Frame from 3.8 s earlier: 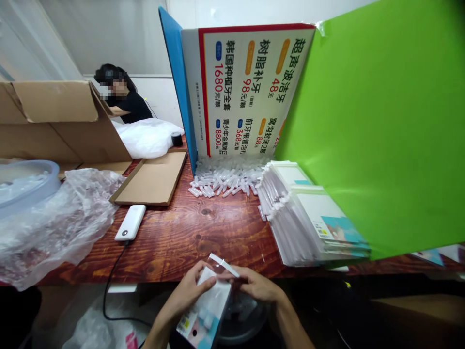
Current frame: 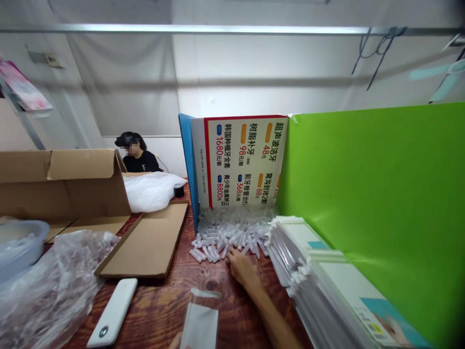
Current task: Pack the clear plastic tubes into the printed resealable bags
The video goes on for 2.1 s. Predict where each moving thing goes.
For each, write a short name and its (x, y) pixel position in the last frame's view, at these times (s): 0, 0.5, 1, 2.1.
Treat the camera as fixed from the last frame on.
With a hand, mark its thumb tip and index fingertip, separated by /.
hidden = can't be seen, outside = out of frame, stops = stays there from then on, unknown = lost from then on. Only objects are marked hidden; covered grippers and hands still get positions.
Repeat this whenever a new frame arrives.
right hand: (232, 259)/(225, 257) (241, 347)/(241, 347) outside outside

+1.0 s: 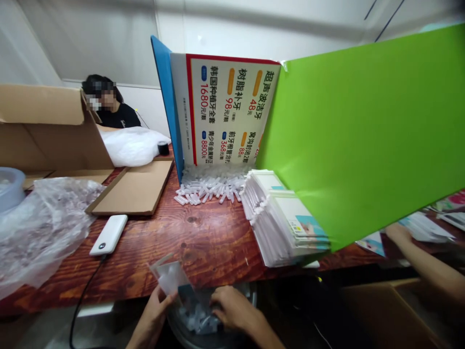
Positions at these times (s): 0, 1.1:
printed resealable bag: (177, 288) (202, 285)
left hand: (178, 287)/(179, 279) (206, 279)/(215, 275)
right hand: (216, 313)/(213, 311) (222, 261)/(221, 263)

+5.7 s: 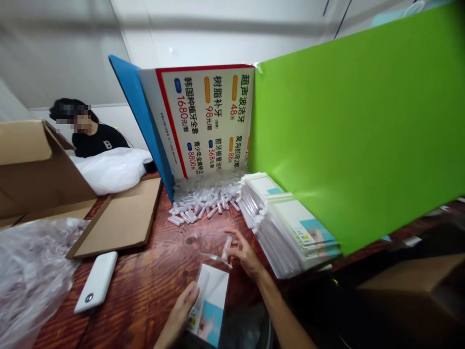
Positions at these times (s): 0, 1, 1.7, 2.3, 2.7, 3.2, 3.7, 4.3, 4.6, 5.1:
printed resealable bag: (209, 302) (218, 332) (222, 330) (230, 341) outside (236, 348) (229, 348) outside stops
clear plastic tube: hidden hidden (244, 298) (239, 302) (242, 308) (243, 303) (256, 293) (244, 303) stops
left hand: (197, 285)/(199, 282) (219, 323)/(218, 299) (223, 333)/(229, 312) (224, 342)/(236, 337) (231, 347)/(240, 346) (233, 334)/(244, 340) (227, 330)/(237, 338) (227, 338)/(236, 345) stops
right hand: (225, 244)/(224, 233) (253, 334)/(241, 317) (245, 310)/(250, 303) (240, 311)/(237, 308) (240, 329)/(233, 318) (236, 332)/(233, 312) (250, 272)/(241, 274) (230, 320)/(228, 312) (232, 328)/(228, 310) (231, 324)/(227, 310)

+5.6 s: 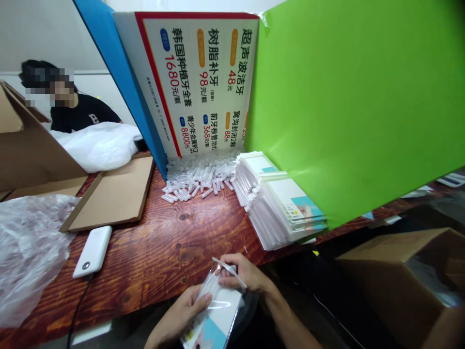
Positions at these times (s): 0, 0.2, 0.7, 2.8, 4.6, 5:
printed resealable bag: (216, 308) (216, 308) (216, 306) hidden (183, 267) (192, 276)
clear plastic tube: (229, 270) (229, 269) (231, 270) (242, 269) (192, 240) (206, 249)
right hand: (219, 286)/(218, 276) (220, 286)/(218, 275) (220, 286)/(219, 274) (246, 276)/(239, 268) (188, 245)/(186, 244) (207, 244)/(206, 242)

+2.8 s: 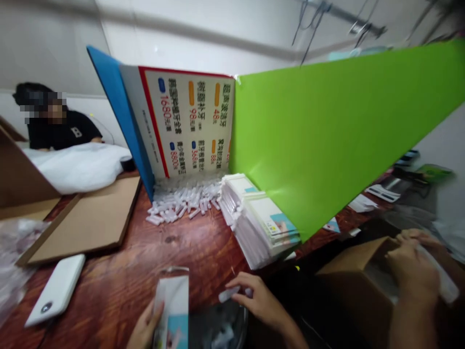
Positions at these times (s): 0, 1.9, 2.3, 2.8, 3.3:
printed resealable bag: hidden (167, 298) (177, 309) (186, 312) (192, 317)
clear plastic tube: (230, 293) (179, 265) (193, 274) (207, 263) (207, 276)
right hand: (233, 301)/(227, 293) (175, 270)/(172, 270) (195, 268)/(193, 266) (205, 255)/(203, 252) (209, 261)/(200, 265)

